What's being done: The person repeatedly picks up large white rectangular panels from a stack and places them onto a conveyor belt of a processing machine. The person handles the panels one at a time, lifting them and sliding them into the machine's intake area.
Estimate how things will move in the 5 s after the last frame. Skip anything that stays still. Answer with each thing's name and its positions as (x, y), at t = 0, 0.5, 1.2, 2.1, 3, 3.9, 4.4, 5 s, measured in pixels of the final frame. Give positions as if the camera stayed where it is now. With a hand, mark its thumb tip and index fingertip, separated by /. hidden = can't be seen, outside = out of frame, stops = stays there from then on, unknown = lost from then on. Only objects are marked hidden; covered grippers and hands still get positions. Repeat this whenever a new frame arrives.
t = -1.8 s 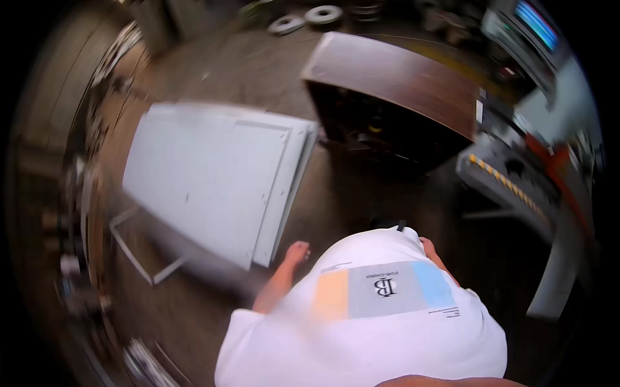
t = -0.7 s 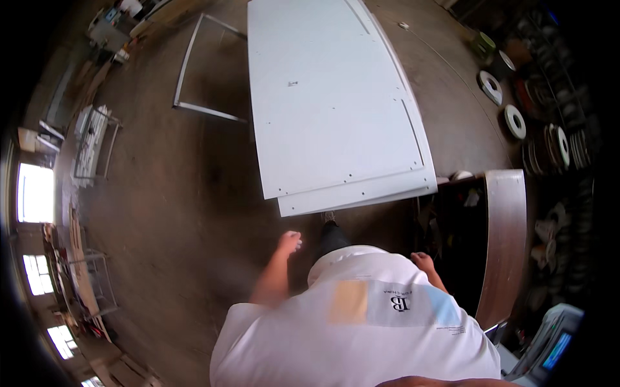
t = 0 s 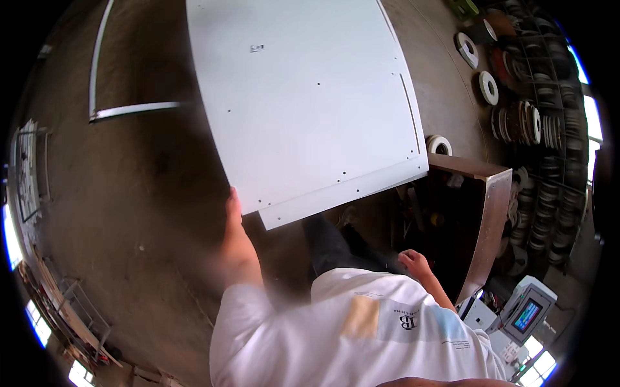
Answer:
white grooved panel with label: (300, 63) (302, 51) (346, 39) (424, 145) (442, 190) (437, 270) (421, 258) (425, 267)
left hand: (232, 187)/(239, 191) (232, 186)/(238, 192) (275, 196)/(279, 198) (346, 175)/(346, 178) (317, 136)/(327, 143) unknown
right hand: (401, 256)/(400, 257) (390, 236)/(389, 236) (366, 186)/(358, 183) (465, 278)/(458, 276) (439, 331)/(426, 334) (366, 354)/(354, 352) (366, 366)/(356, 364) (367, 365)/(358, 364)

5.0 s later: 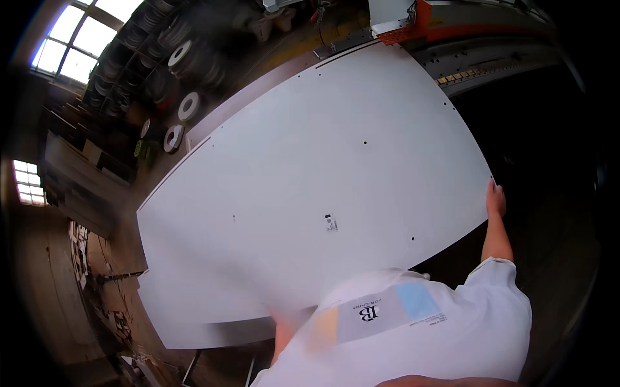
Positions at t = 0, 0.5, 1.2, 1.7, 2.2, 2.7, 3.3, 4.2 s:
white grooved panel with label: (315, 174) (311, 174) (314, 170) (318, 168) (334, 156) (342, 162) (332, 168) (341, 169)
left hand: (269, 299)/(282, 289) (266, 300)/(274, 293) (267, 294)/(276, 285) (268, 290)/(280, 282) (293, 275)/(303, 266) (314, 265)/(327, 259) (239, 288)/(247, 286) (244, 288)/(251, 287)
right hand: (492, 181)/(497, 188) (488, 181)/(494, 187) (488, 183)/(493, 189) (487, 183)/(493, 188) (481, 189)/(472, 193) (420, 219)/(414, 223) (356, 244)/(353, 248) (356, 248)/(353, 250)

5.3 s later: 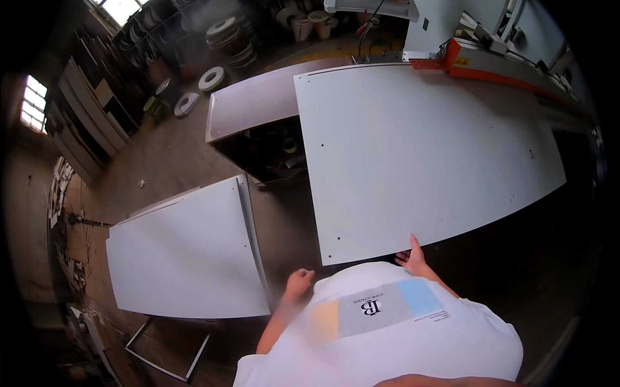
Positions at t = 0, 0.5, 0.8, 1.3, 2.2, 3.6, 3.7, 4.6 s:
white grooved panel with label: (455, 150) (454, 149) (474, 140) (510, 138) (525, 141) (547, 71) stops
support rail with yellow rollers: (536, 107) (536, 107) (536, 107) (536, 107) (536, 107) (536, 107) (536, 107) (467, 130)
left hand: (313, 273)/(311, 278) (293, 279)/(294, 284) (306, 264)/(306, 269) (340, 244)/(339, 250) (351, 264)/(350, 269) (309, 239)/(307, 243) (314, 235)/(314, 240) (327, 213)/(327, 218)
right hand: (412, 236)/(403, 243) (393, 237)/(382, 242) (419, 230)/(408, 234) (451, 225)/(439, 232) (493, 211)/(481, 214) (421, 161)/(424, 163) (412, 138)/(417, 136) (400, 149)/(406, 137)

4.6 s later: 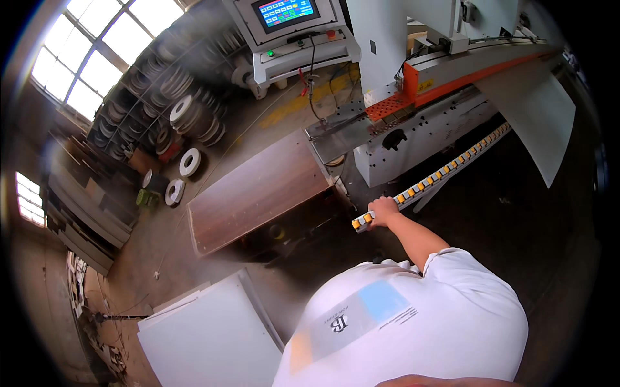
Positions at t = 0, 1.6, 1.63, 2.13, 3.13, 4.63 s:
support rail with yellow rollers: (441, 174) (463, 169) stops
left hand: (317, 302)/(319, 305) (303, 295)/(304, 293) (303, 295)/(304, 293) (304, 296)/(304, 294) (307, 295)/(305, 292) (329, 296)/(330, 296)
right hand: (371, 228)/(374, 211) (406, 279)/(409, 279) (406, 279)/(409, 278) (397, 277)/(401, 276) (408, 291)/(414, 287) (433, 308)/(434, 304)

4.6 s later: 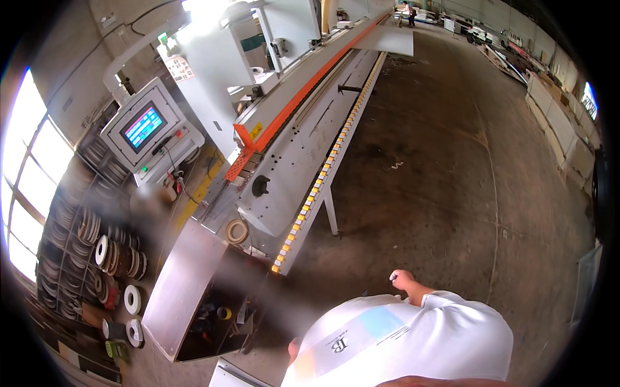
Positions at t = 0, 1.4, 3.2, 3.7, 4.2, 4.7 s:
left hand: (304, 338)/(305, 337) (312, 341)/(314, 340) (331, 385)/(334, 383) outside outside outside
right hand: (395, 283)/(394, 280) (386, 298)/(387, 297) (297, 304)/(302, 301) (265, 338)/(271, 333) (274, 359)/(277, 354) (278, 376)/(280, 371)

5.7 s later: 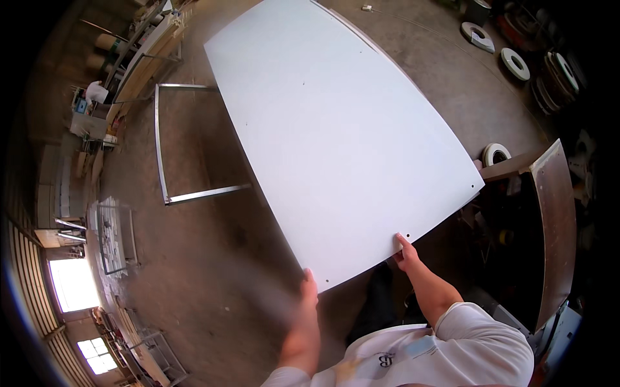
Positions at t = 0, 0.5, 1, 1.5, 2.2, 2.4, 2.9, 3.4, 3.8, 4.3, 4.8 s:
plain white drilled panel: (325, 131) (339, 132) (415, 152) (495, 224) (512, 218) (520, 211) (517, 245) (496, 274) (491, 309) (494, 343) (513, 335)
left hand: (307, 269)/(312, 276) (294, 269)/(307, 264) (357, 298)/(371, 287) (451, 347)/(450, 347) (354, 218)/(365, 219) (334, 195)/(344, 198) (330, 179)/(340, 184) (336, 198)/(339, 194) (351, 233)/(350, 220) (370, 284)/(371, 264) (410, 292)/(412, 270)
right hand: (399, 234)/(397, 238) (402, 241)/(401, 242) (480, 237)/(474, 237) (547, 296)/(541, 293) (500, 373)/(493, 371) (496, 377)/(488, 380) (497, 381)/(485, 384) outside outside outside outside

